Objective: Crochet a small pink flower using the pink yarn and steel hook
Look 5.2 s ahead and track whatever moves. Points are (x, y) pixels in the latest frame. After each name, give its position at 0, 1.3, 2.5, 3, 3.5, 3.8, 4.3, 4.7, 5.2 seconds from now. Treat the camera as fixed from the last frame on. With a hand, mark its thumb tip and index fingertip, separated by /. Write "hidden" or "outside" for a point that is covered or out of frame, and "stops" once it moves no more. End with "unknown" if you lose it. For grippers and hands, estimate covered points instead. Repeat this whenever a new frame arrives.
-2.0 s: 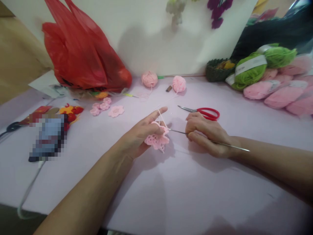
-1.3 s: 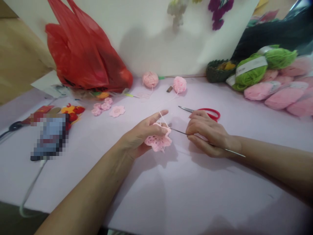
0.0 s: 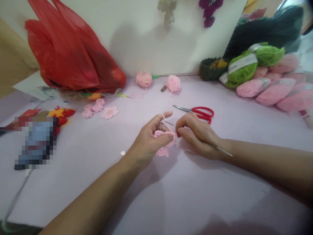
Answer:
pink crochet flower in progress: (164, 142) (159, 142) (157, 143) (156, 144) (155, 144) (152, 143) (146, 140) (159, 145) (166, 138)
steel crochet hook: (198, 138) (202, 142) (201, 141) (202, 143) (202, 143) (201, 143) (199, 142) (200, 141) (190, 139)
left hand: (177, 134)/(171, 113) (172, 136)/(170, 113) (167, 137)/(170, 115) (169, 137)/(168, 114) (168, 138)/(167, 115) (164, 137)/(168, 115) (155, 133)/(165, 115) (172, 140)/(176, 120) (178, 136)/(163, 110)
right hand: (181, 129)/(181, 136) (184, 137)/(184, 140) (183, 136)/(183, 141) (184, 137)/(182, 141) (184, 138)/(182, 141) (184, 138)/(182, 141) (183, 139)/(182, 142) (183, 135)/(181, 140) (176, 131)/(177, 132)

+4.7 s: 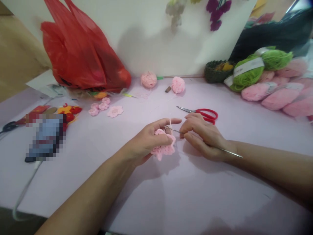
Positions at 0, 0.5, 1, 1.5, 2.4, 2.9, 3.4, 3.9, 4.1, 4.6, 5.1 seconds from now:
pink crochet flower in progress: (163, 144) (170, 137) (161, 140) (154, 138) (168, 145) (170, 139) (172, 138) (171, 145) (171, 145) (170, 142) (168, 138)
steel crochet hook: (204, 142) (193, 140) (203, 141) (204, 141) (203, 137) (197, 139) (198, 138) (203, 133) (204, 133) (205, 131) (204, 130)
left hand: (176, 139)/(181, 120) (182, 136)/(168, 110) (171, 135)/(175, 115) (163, 133)/(172, 115) (182, 138)/(179, 117) (182, 136)/(172, 111) (183, 136)/(170, 109) (185, 140)/(182, 117) (184, 140)/(178, 114) (181, 139)/(178, 114) (175, 134)/(176, 114)
right hand: (188, 135)/(185, 140) (181, 131)/(181, 133) (186, 134)/(186, 136) (188, 134)/(187, 138) (186, 130)/(183, 135) (183, 131)/(177, 130) (184, 130)/(178, 130) (186, 128)/(173, 128) (185, 128)/(171, 129) (185, 125)/(174, 128) (186, 125)/(174, 128)

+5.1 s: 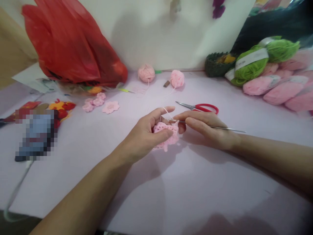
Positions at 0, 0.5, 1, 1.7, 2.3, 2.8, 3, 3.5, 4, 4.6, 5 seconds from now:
pink crochet flower in progress: (166, 135) (158, 133) (158, 133) (158, 133) (160, 128) (166, 133) (167, 133) (163, 133) (159, 131) (164, 133) (164, 135)
steel crochet hook: (204, 125) (206, 128) (208, 130) (210, 130) (202, 143) (200, 146) (194, 143) (201, 143) (211, 138) (202, 137) (200, 142)
left hand: (173, 130)/(175, 109) (169, 129)/(171, 114) (166, 130)/(171, 116) (170, 130)/(172, 116) (169, 127)/(170, 115) (177, 127)/(171, 107) (180, 124)/(165, 106) (170, 125)/(169, 111) (168, 125)/(170, 110) (174, 129)/(175, 111) (178, 129)/(176, 113)
right hand: (185, 121)/(172, 124) (184, 128)/(173, 131) (185, 130)/(173, 134) (185, 130)/(173, 134) (180, 135)/(176, 135) (180, 132)/(185, 137) (181, 129)/(184, 134) (180, 130)/(183, 133) (186, 132)/(186, 138) (182, 131)/(175, 131) (180, 134)/(177, 135)

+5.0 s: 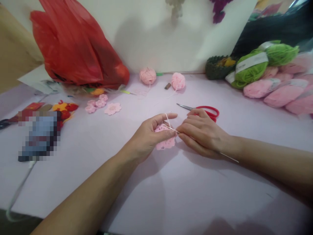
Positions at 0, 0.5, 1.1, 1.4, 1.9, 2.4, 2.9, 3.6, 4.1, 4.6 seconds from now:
pink crochet flower in progress: (165, 136) (168, 136) (166, 135) (162, 135) (158, 133) (156, 133) (154, 133) (164, 137) (166, 135) (165, 138)
steel crochet hook: (201, 144) (193, 142) (195, 141) (196, 141) (202, 142) (202, 142) (207, 141) (205, 139) (194, 145) (196, 142)
left hand: (179, 131)/(177, 115) (178, 125)/(171, 112) (180, 126)/(171, 113) (178, 129)/(162, 110) (173, 128)/(163, 110) (170, 128)/(162, 110) (167, 128)/(167, 112) (179, 128)/(177, 113) (178, 129)/(167, 107) (182, 128)/(173, 110)
right hand: (181, 136)/(179, 137) (180, 128)/(184, 133) (177, 131)/(181, 133) (179, 133)/(183, 135) (182, 134)/(187, 138) (183, 134)/(188, 139) (186, 138)/(189, 142) (186, 131)/(187, 138) (179, 135)/(182, 139) (179, 131)/(181, 134)

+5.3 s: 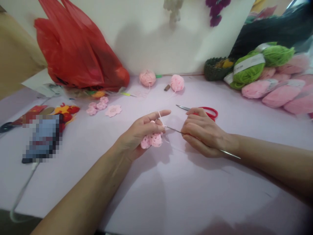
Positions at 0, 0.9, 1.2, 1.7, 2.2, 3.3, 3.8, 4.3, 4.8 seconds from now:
pink crochet flower in progress: (152, 136) (165, 139) (157, 136) (156, 138) (168, 143) (165, 142) (169, 141) stops
steel crochet hook: (202, 142) (198, 142) (201, 140) (204, 139) (200, 140) (203, 128) (203, 126) (205, 125) (206, 125)
left hand: (168, 128)/(169, 112) (179, 128)/(174, 114) (172, 127)/(170, 111) (170, 128)/(173, 114) (183, 135)/(175, 114) (179, 133)/(171, 112) (174, 128)/(171, 110) (171, 135)/(170, 110) (172, 137)/(172, 111)
right hand: (186, 136)/(186, 141) (179, 131)/(180, 134) (184, 132)/(183, 136) (186, 133)/(185, 138) (182, 131)/(181, 136) (182, 126)/(173, 130) (183, 124)/(175, 129) stops

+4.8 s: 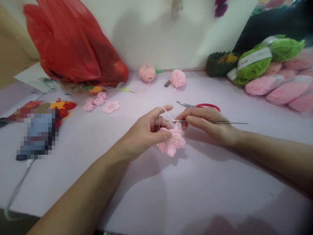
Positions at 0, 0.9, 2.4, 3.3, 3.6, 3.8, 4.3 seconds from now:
pink crochet flower in progress: (171, 140) (162, 136) (167, 131) (171, 134) (166, 135) (160, 134) (167, 135)
steel crochet hook: (208, 122) (213, 128) (200, 145) (196, 140) (206, 143) (211, 142) (211, 142)
left hand: (172, 134)/(173, 107) (166, 130)/(169, 110) (177, 125)/(167, 103) (181, 125)/(168, 107) (173, 126)/(168, 108) (166, 125)/(164, 107) (175, 129)/(175, 110)
right hand: (186, 119)/(177, 125) (187, 129)/(178, 134) (181, 132)/(181, 133) (182, 128)/(183, 131) (185, 133)/(184, 134) (190, 134)/(187, 138) (188, 135)/(183, 136)

